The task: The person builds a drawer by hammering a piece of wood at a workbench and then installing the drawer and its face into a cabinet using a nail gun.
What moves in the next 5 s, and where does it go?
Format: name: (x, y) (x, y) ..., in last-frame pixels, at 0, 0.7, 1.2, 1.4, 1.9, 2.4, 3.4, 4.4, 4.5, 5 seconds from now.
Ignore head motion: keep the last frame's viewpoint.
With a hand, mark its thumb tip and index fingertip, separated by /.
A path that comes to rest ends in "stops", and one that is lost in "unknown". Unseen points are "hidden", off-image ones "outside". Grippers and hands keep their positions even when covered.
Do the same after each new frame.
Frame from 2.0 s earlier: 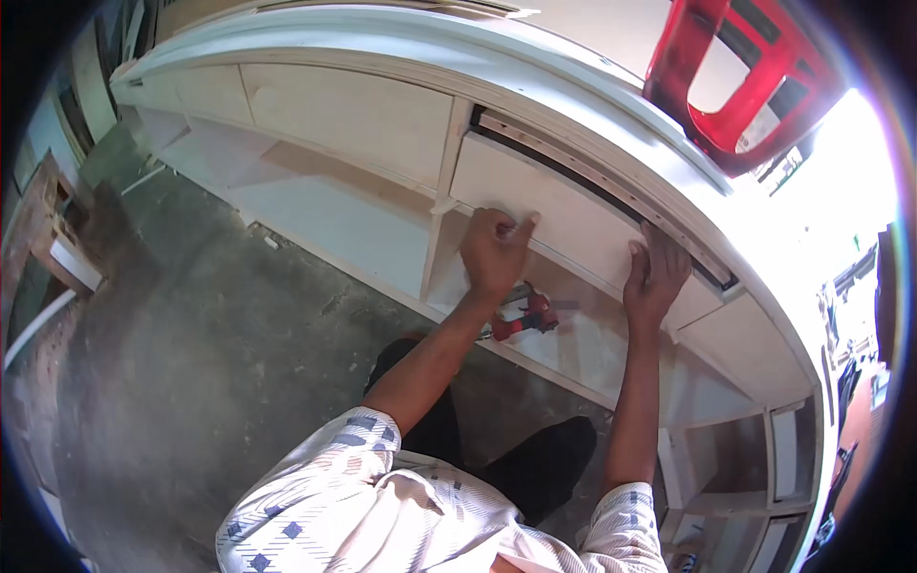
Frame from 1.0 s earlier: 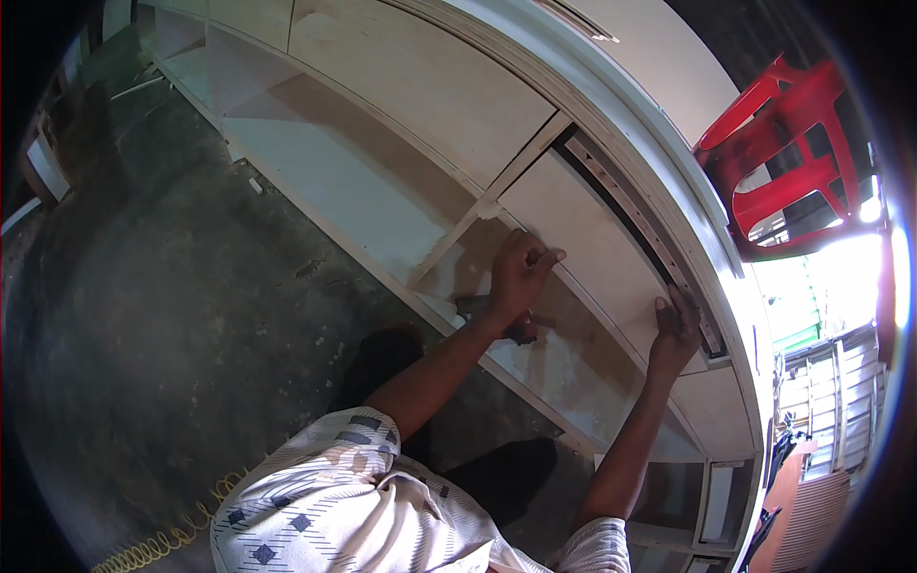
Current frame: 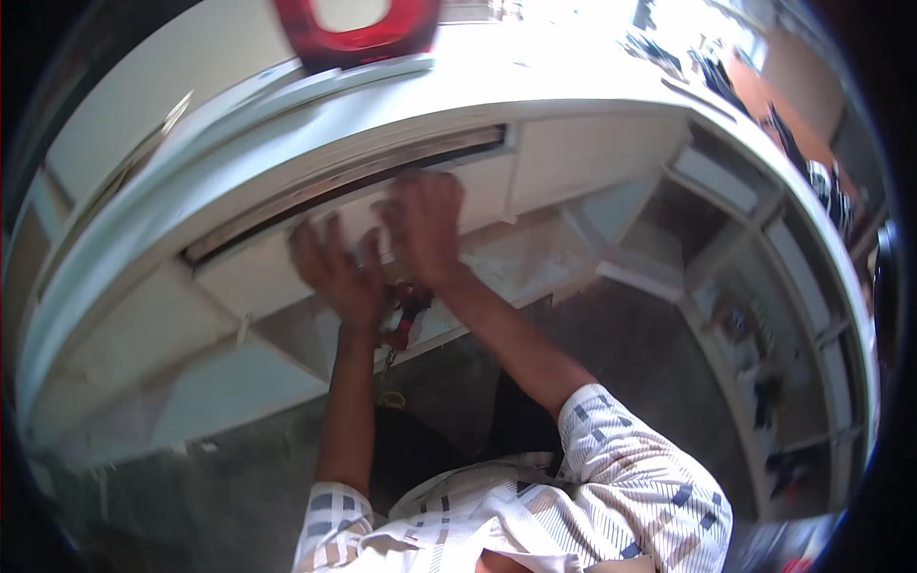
narrow plywood drawer face panel: (361, 236) (396, 211) (405, 206) (468, 111) (338, 189) (350, 238) (364, 230) (394, 213) (388, 218) (377, 224)
left hand: (372, 229)/(334, 210) (355, 228)/(321, 194) (340, 223)/(300, 215) (310, 196)/(253, 159) (371, 261)/(344, 248) (250, 329)/(244, 326) (317, 265)/(282, 244) (322, 229)/(299, 203) (322, 229)/(300, 203) (333, 222)/(309, 200)
right hand: (385, 208)/(391, 182) (429, 289)/(437, 272) (454, 328)/(457, 315) (465, 317)/(467, 270) (458, 226)/(456, 148) (393, 224)/(371, 175) (380, 231)/(378, 186) (497, 206)/(520, 196) (497, 208)/(523, 199) (508, 205)/(526, 203)

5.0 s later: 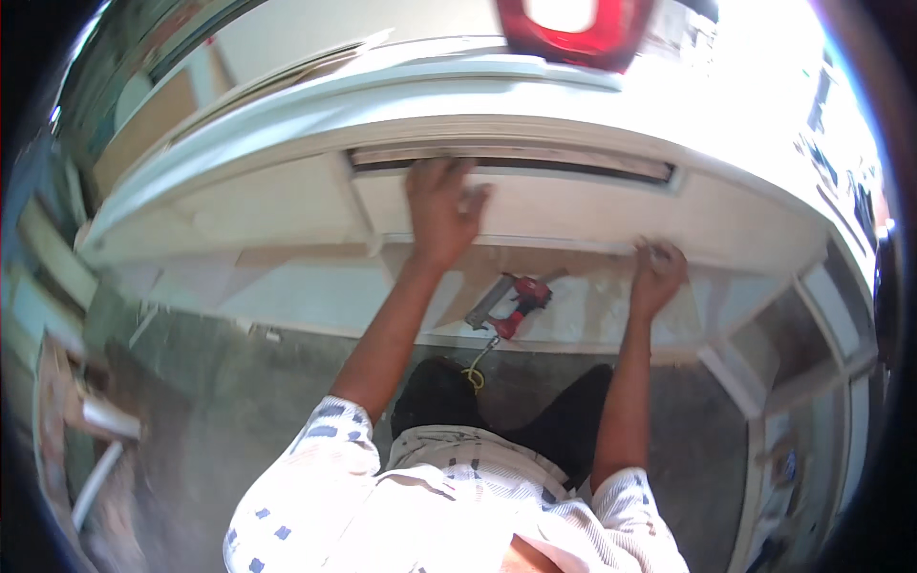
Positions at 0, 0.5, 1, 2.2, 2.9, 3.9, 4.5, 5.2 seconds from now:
narrow plywood drawer face panel: (523, 206) (525, 202) (530, 205) (543, 200) (526, 191) (610, 137) (490, 202) (490, 206)
left hand: (486, 187)/(472, 160) (488, 183)/(472, 161) (486, 184)/(469, 161) (465, 180)/(447, 158) (464, 187)/(435, 153) (602, 268)/(582, 250) (435, 230)/(448, 241) (440, 219)/(445, 249)
right hand: (641, 239)/(658, 243) (641, 234)/(656, 238) (642, 234)/(658, 236) (625, 239)/(645, 241) (641, 295)/(649, 298) (647, 233)/(674, 193) (531, 196)/(516, 155) (525, 199)/(502, 164)

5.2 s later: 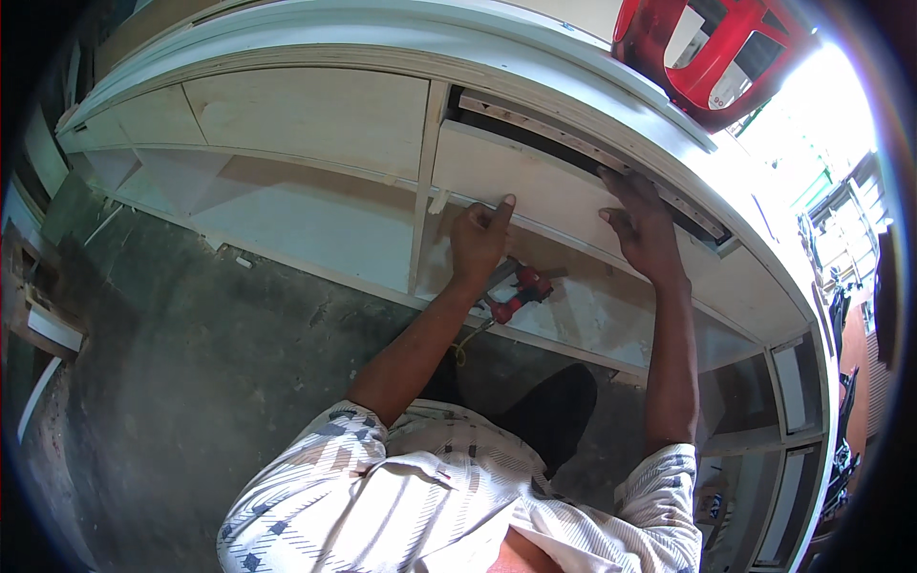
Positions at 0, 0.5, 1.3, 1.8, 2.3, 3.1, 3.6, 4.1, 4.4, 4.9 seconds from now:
narrow plywood drawer face panel: (570, 203) (570, 200) (577, 200) (567, 188) (562, 181) (562, 180) (547, 171) (514, 159) (515, 149) (497, 133)
left hand: (511, 195)/(502, 225) (511, 198)/(499, 225) (575, 175)/(572, 137) (576, 181)/(572, 152) (577, 177)/(567, 148) (577, 177)/(566, 148) (577, 180)/(569, 150) (562, 168)/(555, 138) (567, 166)/(558, 133) (561, 160)/(555, 128)
right hand: (608, 211)/(603, 172) (632, 215)/(649, 211) (635, 260)/(679, 271) (631, 263)/(666, 277) (632, 265)/(666, 278) (628, 281)/(663, 279) (637, 315)/(654, 313) (509, 333)/(513, 328) (496, 345)/(496, 329) (506, 333)/(504, 320)

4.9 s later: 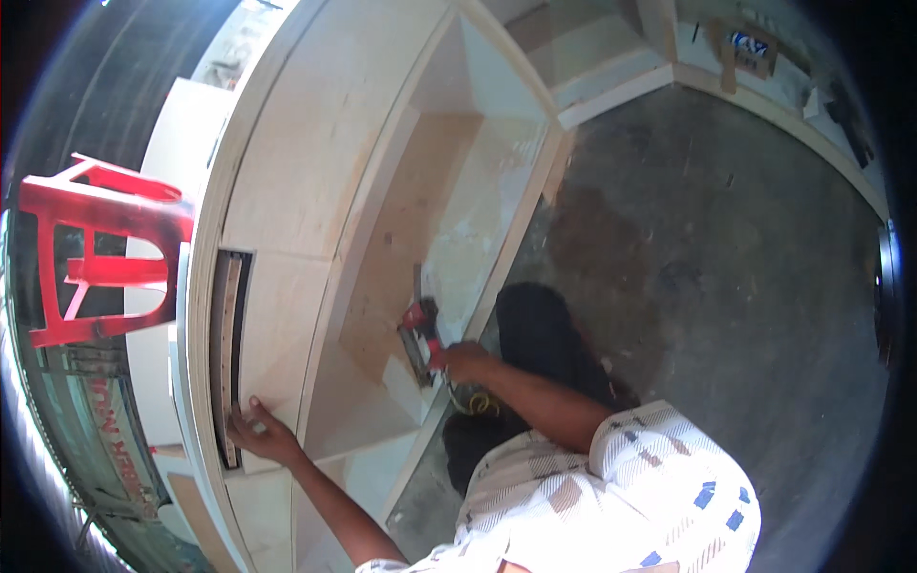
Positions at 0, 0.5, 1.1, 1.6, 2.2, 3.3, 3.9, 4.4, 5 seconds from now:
narrow plywood drawer face panel: (279, 358) (269, 356) (374, 307) (697, 257) (706, 328) (724, 335) stops
wide drawer with plywood front: (327, 117) (327, 117) (327, 117) (327, 117) (314, 116) (405, 123) (388, 116) (366, 132) (371, 112)
left hand: (252, 397)/(232, 403) (255, 394)/(232, 404) (295, 424)/(268, 427) (278, 253)/(250, 269) (258, 213)/(255, 243) (305, 240)/(309, 230) (303, 224)/(305, 226) (297, 252)/(298, 247) (287, 218)/(230, 250)
right hand: (452, 369)/(441, 366) (444, 365)/(449, 361) (410, 387)/(391, 337) (733, 235)/(720, 229) (727, 305)/(721, 306) outside outside outside outside

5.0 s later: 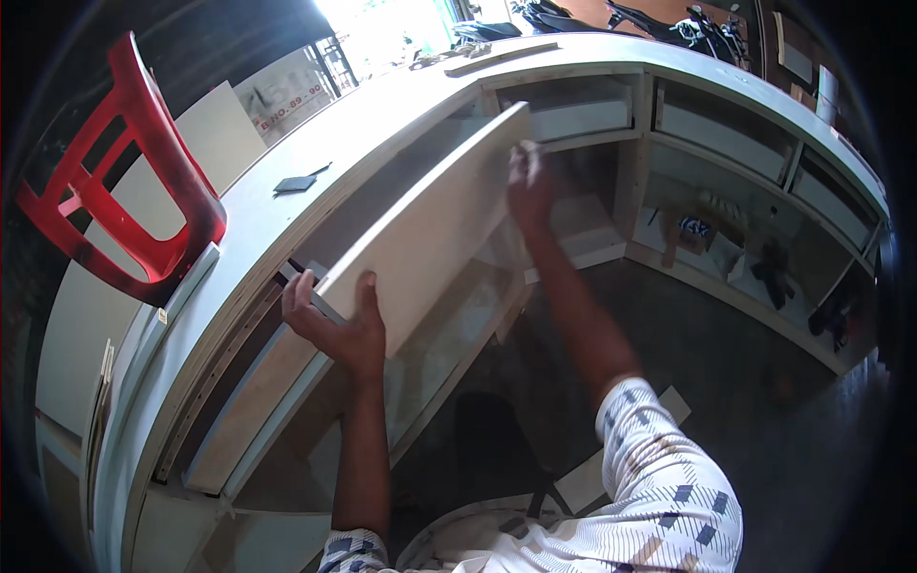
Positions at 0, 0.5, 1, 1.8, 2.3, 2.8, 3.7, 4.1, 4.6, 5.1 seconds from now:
narrow plywood drawer face panel: (599, 473) (599, 473) (599, 473) (599, 473) (599, 473) (599, 473) (599, 473) (599, 473) (599, 473) (627, 445)
wide drawer with plywood front: (430, 222) (412, 202) (412, 202) (426, 222) (475, 210) (455, 208) (422, 194) (444, 191) (391, 224) (391, 224)
left hand: (368, 272)/(308, 270) (335, 282)/(309, 300) (332, 273)/(304, 269) (330, 200)/(354, 211) (400, 239)/(394, 250) (303, 216)/(308, 230) (264, 248)/(225, 255) (306, 250)/(252, 225) (303, 251)/(244, 232) (245, 252)/(227, 227)
right hand: (512, 149)/(517, 144) (420, 220)/(447, 193) (438, 218)/(449, 215) (552, 202)/(520, 184) (566, 184)/(540, 168) (466, 225)/(487, 213) (411, 218)/(440, 198) (398, 229)/(432, 203) (415, 267)/(438, 243) (617, 435)/(646, 444)

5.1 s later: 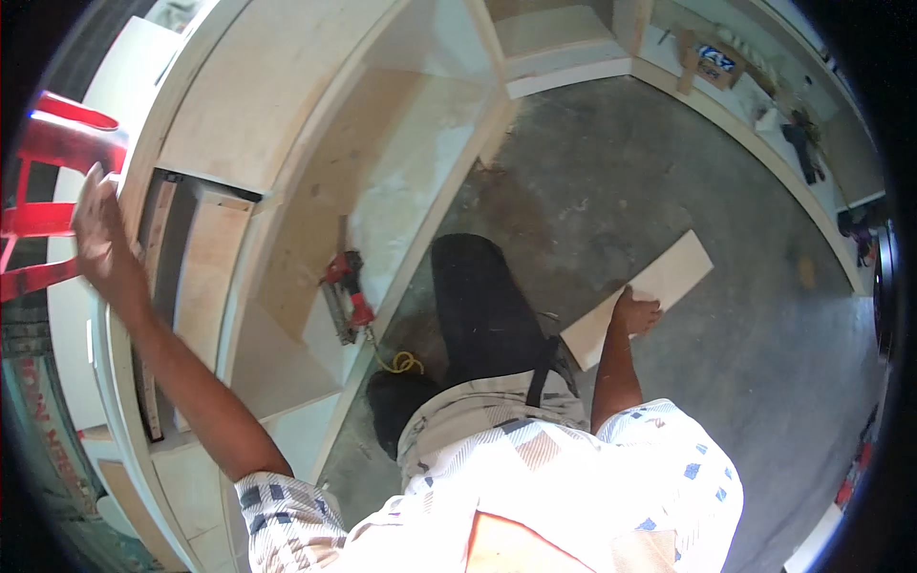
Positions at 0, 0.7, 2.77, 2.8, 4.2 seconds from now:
narrow plywood drawer face panel: (639, 301) (606, 221) (164, 486) (164, 484) (179, 352)
left hand: (115, 186)/(99, 171) (178, 441)/(188, 431) (235, 431)/(242, 424) (233, 426)/(240, 419) (187, 388)/(169, 402)
right hand: (628, 283)/(660, 298) (629, 210)/(647, 200) (175, 333)/(149, 308) (176, 331)/(150, 307) (204, 308)/(173, 305)

